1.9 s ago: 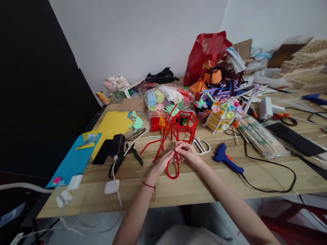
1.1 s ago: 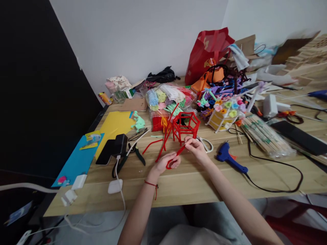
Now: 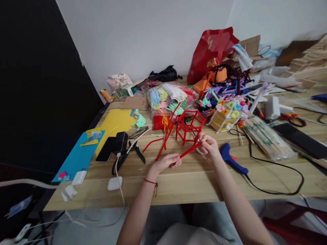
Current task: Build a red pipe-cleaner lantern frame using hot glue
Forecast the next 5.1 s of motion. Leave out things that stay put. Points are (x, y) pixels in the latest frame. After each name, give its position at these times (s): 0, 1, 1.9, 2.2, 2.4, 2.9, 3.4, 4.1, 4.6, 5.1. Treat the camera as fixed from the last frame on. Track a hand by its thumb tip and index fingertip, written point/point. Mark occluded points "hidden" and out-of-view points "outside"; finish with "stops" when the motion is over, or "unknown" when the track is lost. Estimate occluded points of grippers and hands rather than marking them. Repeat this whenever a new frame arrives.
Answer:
red pipe cleaner: (189, 151) (186, 146) (187, 147) (188, 147) (189, 145) (190, 145) (182, 161) (164, 147) (160, 143) (159, 144)
white-handled scissors: (200, 150) (200, 150) (200, 150) (200, 150) (200, 150) (200, 150) (200, 150) (199, 143) (210, 129) (188, 170)
left hand: (181, 158)/(177, 165) (175, 149)/(173, 158) (176, 152)/(177, 161) (177, 152)/(174, 159) (177, 151)/(174, 158) (177, 152)/(174, 157) (184, 163)/(185, 166) (167, 145)/(168, 143) (161, 141)/(161, 139) (161, 142)/(160, 140)
right hand: (201, 143)/(201, 143) (203, 137)/(201, 139) (202, 138)/(201, 139) (204, 137)/(201, 139) (204, 136)/(201, 138) (205, 135)/(202, 136) (187, 145)/(187, 145) (198, 144)/(200, 140) (210, 133)/(210, 131) (189, 185)/(191, 172)

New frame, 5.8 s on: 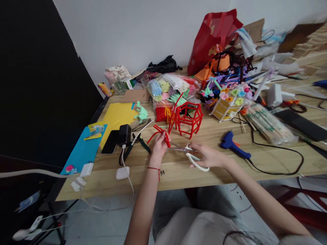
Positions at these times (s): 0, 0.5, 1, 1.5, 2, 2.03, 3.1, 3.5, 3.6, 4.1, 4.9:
red pipe cleaner: (164, 135) (165, 135) (167, 136) (167, 136) (164, 140) (165, 139) (180, 140) (185, 141) (186, 141) (185, 144) (187, 146)
white-handled scissors: (191, 154) (189, 155) (188, 156) (189, 156) (191, 153) (191, 152) (201, 148) stops
short red pipe cleaner piece: hidden hidden hidden hidden (164, 136) (165, 135) (169, 139) (158, 138) (158, 138) (157, 136) (157, 136)
left hand: (166, 132)/(167, 132) (167, 133)/(167, 133) (169, 134)/(169, 134) (170, 134)/(169, 134) (166, 133)/(165, 130) (166, 133)/(164, 130) (172, 135)/(170, 136) (162, 133)/(165, 132) (161, 134)/(160, 127) (175, 141)/(173, 140) (178, 145)/(174, 139)
right hand: (190, 168)/(187, 155) (188, 168)/(186, 152) (187, 165)/(186, 157) (188, 159)/(189, 156) (192, 156)/(191, 151) (193, 156)/(192, 150) (183, 141)/(179, 142) (188, 136)/(184, 136) (189, 135)/(185, 136) (183, 142)/(180, 144) (181, 145)/(177, 145)

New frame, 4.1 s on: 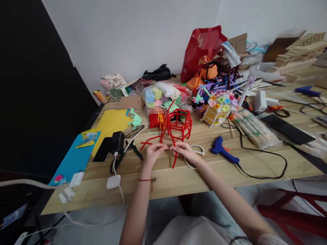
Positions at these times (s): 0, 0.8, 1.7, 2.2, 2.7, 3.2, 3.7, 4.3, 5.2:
left hand: (166, 148)/(164, 147) (170, 151)/(166, 145) (171, 151)/(167, 147) (171, 149)/(170, 146) (167, 146)/(170, 144) (176, 155)/(173, 149) (165, 144)/(166, 147) (174, 158)/(166, 135) (177, 163)/(166, 135)
right hand: (173, 148)/(171, 151) (171, 152)/(169, 152) (172, 151)/(172, 152) (172, 148)/(173, 150) (172, 147)/(172, 150) (171, 150)/(175, 152) (172, 147)/(169, 147) (174, 146)/(171, 144) (176, 142)/(173, 140)

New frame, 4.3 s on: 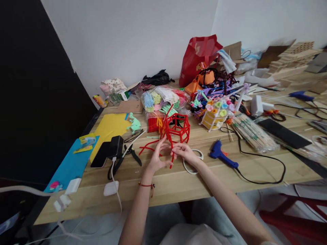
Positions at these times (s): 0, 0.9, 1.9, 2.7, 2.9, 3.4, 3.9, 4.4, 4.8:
red pipe cleaner: (173, 151) (175, 149) (168, 146) stops
left hand: (173, 163)/(165, 140) (176, 168)/(165, 139) (165, 150)/(163, 148) (165, 148)/(164, 147) (165, 148)/(164, 148) (163, 146)/(164, 149) (162, 147)/(165, 146) (163, 147)/(161, 148) (163, 147)/(162, 148)
right hand: (173, 150)/(171, 149) (175, 147)/(172, 144) (173, 151)/(173, 145) (173, 149)/(172, 145) (173, 150)/(171, 146) (175, 148)/(174, 147) (178, 145)/(177, 143) (175, 149)/(174, 145) (176, 148)/(175, 146)

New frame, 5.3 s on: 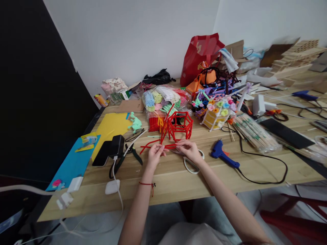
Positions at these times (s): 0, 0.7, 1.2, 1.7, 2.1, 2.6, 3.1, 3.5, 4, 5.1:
left hand: (165, 146)/(162, 148) (166, 148)/(163, 151) (168, 149)/(166, 153) (166, 148)/(164, 153) (166, 147)/(165, 154) (167, 151)/(167, 157) (166, 149)/(166, 156) (166, 149)/(167, 155) (168, 152)/(168, 155) (168, 150)/(168, 155)

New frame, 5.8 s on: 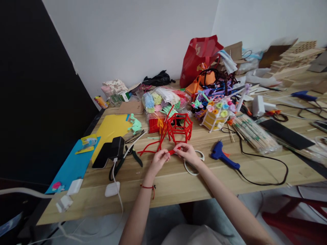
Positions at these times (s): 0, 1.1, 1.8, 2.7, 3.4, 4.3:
left hand: (170, 153)/(168, 159) (166, 150)/(165, 156) stops

